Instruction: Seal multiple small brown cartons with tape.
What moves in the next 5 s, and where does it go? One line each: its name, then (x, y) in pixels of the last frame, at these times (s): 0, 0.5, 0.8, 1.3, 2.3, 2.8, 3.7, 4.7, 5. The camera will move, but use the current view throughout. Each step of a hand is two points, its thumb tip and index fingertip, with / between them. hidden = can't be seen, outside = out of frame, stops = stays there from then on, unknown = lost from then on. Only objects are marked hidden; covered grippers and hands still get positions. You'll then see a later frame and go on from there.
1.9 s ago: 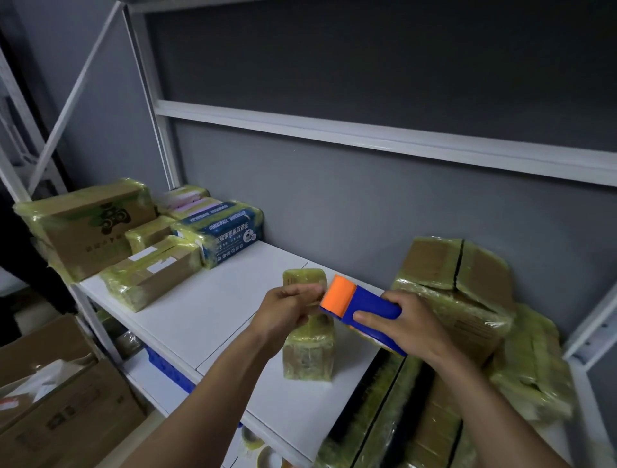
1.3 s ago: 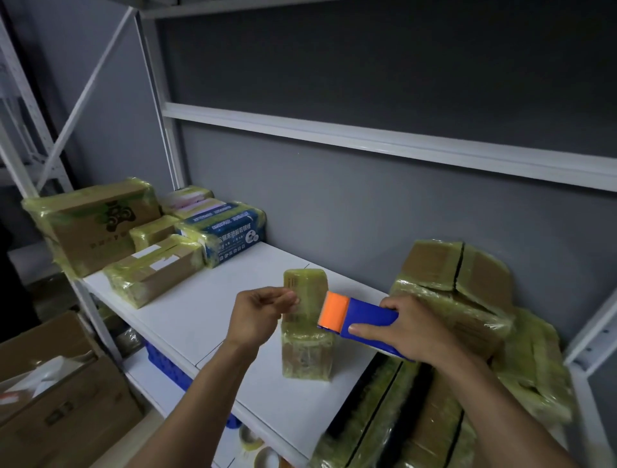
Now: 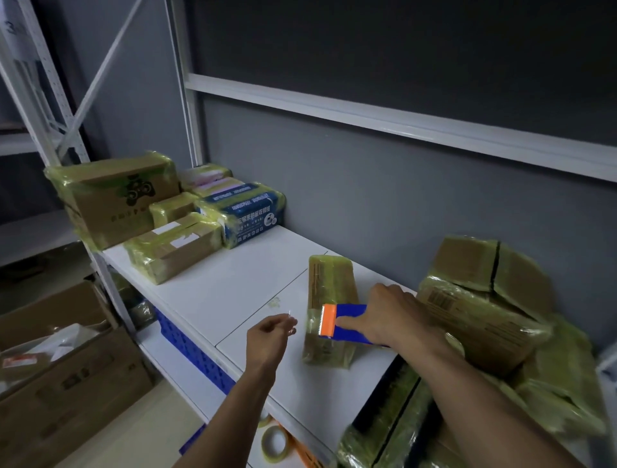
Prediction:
blue and orange tape dispenser: (351, 322) (352, 324) (356, 326) (362, 327) (367, 325) (388, 334) (381, 334) (372, 324) (369, 323)
small brown carton with yellow tape: (331, 301) (331, 301) (331, 301) (331, 301) (336, 300) (336, 312) (335, 308) (315, 296) (314, 294)
left hand: (291, 321)/(293, 319) (303, 318)/(289, 313) (312, 329)/(310, 319) (308, 328)/(315, 313) (317, 326)/(323, 312) (304, 334)/(324, 316) (323, 341)/(332, 324) (298, 323)/(312, 301) (316, 327)/(322, 303)
right hand: (335, 321)/(374, 309) (334, 326)/(373, 310) (337, 326)/(377, 315) (344, 327)/(386, 322) (356, 325)/(403, 328) (376, 336)/(420, 330) (366, 337)/(412, 331) (358, 326)/(399, 319) (354, 325)/(393, 316)

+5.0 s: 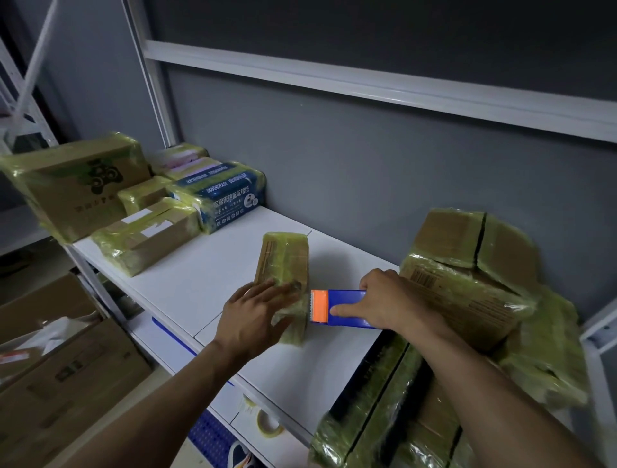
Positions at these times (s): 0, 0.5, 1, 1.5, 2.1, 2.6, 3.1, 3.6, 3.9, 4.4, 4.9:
blue and orange tape dispenser: (346, 308) (341, 307) (358, 309) (340, 305) (322, 308) (318, 304) (334, 287) (336, 274) (343, 269) (365, 286) (362, 298)
small brown carton with yellow tape: (283, 283) (281, 281) (286, 286) (277, 285) (275, 282) (272, 278) (275, 280) (283, 285) (286, 300) (285, 296) (305, 288)
left hand: (292, 314)/(298, 289) (285, 307)/(298, 291) (277, 307)/(289, 293) (282, 310)/(286, 297) (294, 313)/(287, 295) (292, 308)/(289, 293) (291, 302)/(264, 278) (290, 307)/(257, 268) (242, 302)/(260, 265) (316, 326)/(304, 299) (283, 313)/(290, 274)
right hand: (330, 311)/(371, 299) (326, 309)/(364, 305) (346, 309)/(389, 307) (324, 308)/(363, 295) (307, 306)/(342, 299) (305, 308)/(336, 300) (321, 283)/(355, 288) (326, 270)/(362, 284) (334, 265)/(372, 282) (359, 284)/(398, 301) (356, 296)/(388, 311)

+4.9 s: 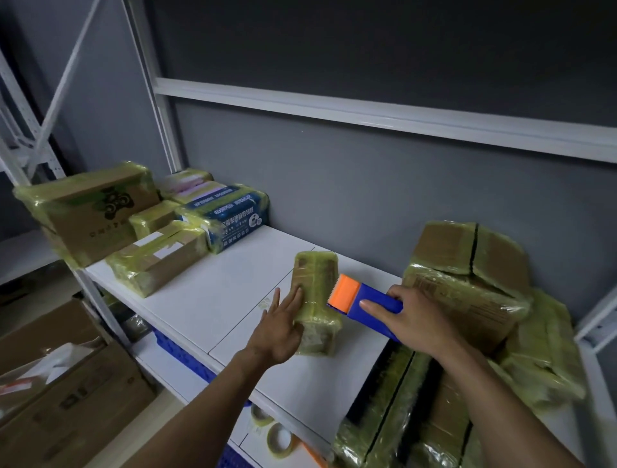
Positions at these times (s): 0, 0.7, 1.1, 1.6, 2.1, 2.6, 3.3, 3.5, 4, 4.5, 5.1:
blue and orange tape dispenser: (370, 306) (368, 316) (356, 320) (352, 323) (338, 321) (336, 322) (340, 322) (340, 323) (342, 324) (340, 324) (354, 330)
left hand: (295, 324)/(299, 288) (323, 300)/(328, 303) (308, 299)/(311, 308) (263, 302)/(264, 313) (274, 311)/(270, 320) (285, 320)/(275, 315) (297, 318)/(298, 296) (298, 321)/(299, 292) (303, 320)/(304, 307) (298, 317)/(306, 304) (271, 343)/(301, 321)
right hand: (365, 303)/(395, 317) (363, 317)/(377, 318) (349, 324)/(372, 324) (341, 323)/(393, 327) (324, 322)/(365, 319) (316, 323)/(359, 324) (320, 323)/(358, 323) (322, 322)/(359, 324) (324, 323)/(361, 326) (325, 324)/(367, 330) (341, 332)/(384, 334)

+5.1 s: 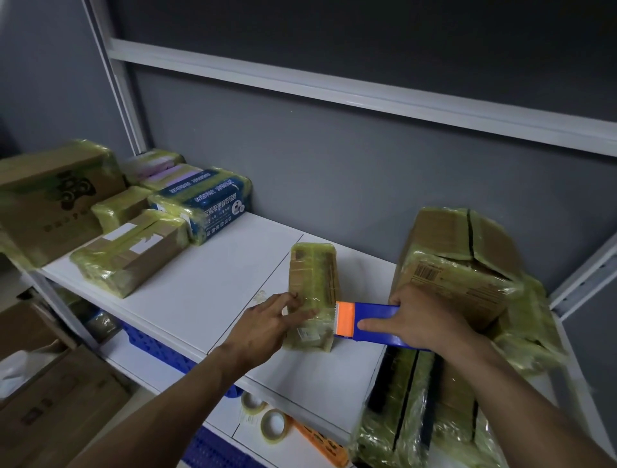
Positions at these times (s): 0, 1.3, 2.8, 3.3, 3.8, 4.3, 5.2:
blue and orange tape dispenser: (372, 322) (362, 322) (337, 313) (325, 318) (334, 302) (352, 293) (325, 269)
small brown carton with yellow tape: (312, 294) (291, 292) (280, 287) (281, 286) (279, 286) (280, 283) (256, 260)
left hand: (280, 340)/(311, 315) (274, 318)/(300, 295) (273, 315)/(280, 302) (284, 325)/(294, 311) (281, 321)/(286, 307) (295, 316)/(275, 282) (260, 297)/(241, 274)
right hand: (360, 325)/(402, 324) (347, 327)/(390, 318) (321, 316)/(357, 305) (312, 316)/(344, 312) (322, 298)/(350, 296) (343, 288)/(377, 302) (316, 256)/(333, 279)

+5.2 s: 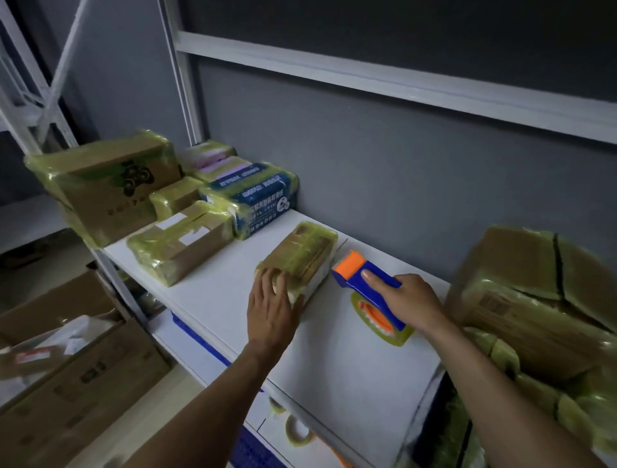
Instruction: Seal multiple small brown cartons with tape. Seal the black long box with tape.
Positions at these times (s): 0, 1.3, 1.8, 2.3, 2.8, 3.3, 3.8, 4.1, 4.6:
blue and orange tape dispenser: (374, 288) (388, 285) (504, 395) (447, 385) (413, 361) (387, 372) (385, 376) stops
small brown carton with yellow tape: (298, 265) (285, 211) stops
long black box with yellow tape: (458, 420) (458, 420) (450, 446) (387, 405) (364, 391) (351, 392) (355, 397) stops
left hand: (299, 306)/(282, 280) (344, 303)/(344, 289) outside/(423, 386) (366, 425)/(383, 396) (320, 408)/(343, 361) (303, 368)/(307, 330) (319, 340)/(326, 353) (323, 331)/(337, 353) (328, 334)/(338, 359)
right hand: (365, 273)/(381, 299) (375, 274)/(392, 304) (499, 398)/(514, 405) (437, 391)/(459, 397) (404, 359)/(429, 389) (374, 349)/(400, 385) (368, 364)/(391, 381) (372, 374)/(391, 382) (374, 372)/(390, 376)

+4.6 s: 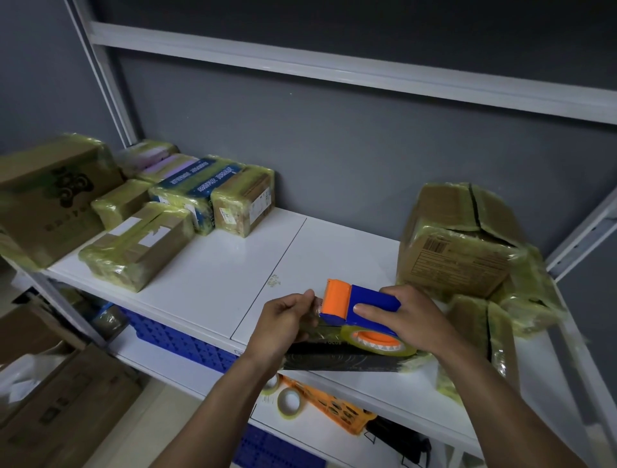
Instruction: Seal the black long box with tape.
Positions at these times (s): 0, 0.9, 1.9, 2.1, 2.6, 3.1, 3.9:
blue and orange tape dispenser: (367, 311) (326, 298) (314, 306) (312, 307) (310, 309) (318, 302) (324, 304)
left hand: (312, 288)/(325, 306) (249, 290)/(254, 299) (246, 328)/(241, 339) (263, 333)/(258, 339) (260, 323)/(272, 334) (269, 326)/(265, 300) (272, 318)/(270, 302)
right hand: (355, 308)/(368, 312) (309, 300)/(347, 300) (295, 302)/(336, 296) (293, 305)/(329, 299) (294, 292)/(319, 285) (326, 289)/(324, 266) (331, 292)/(344, 290)

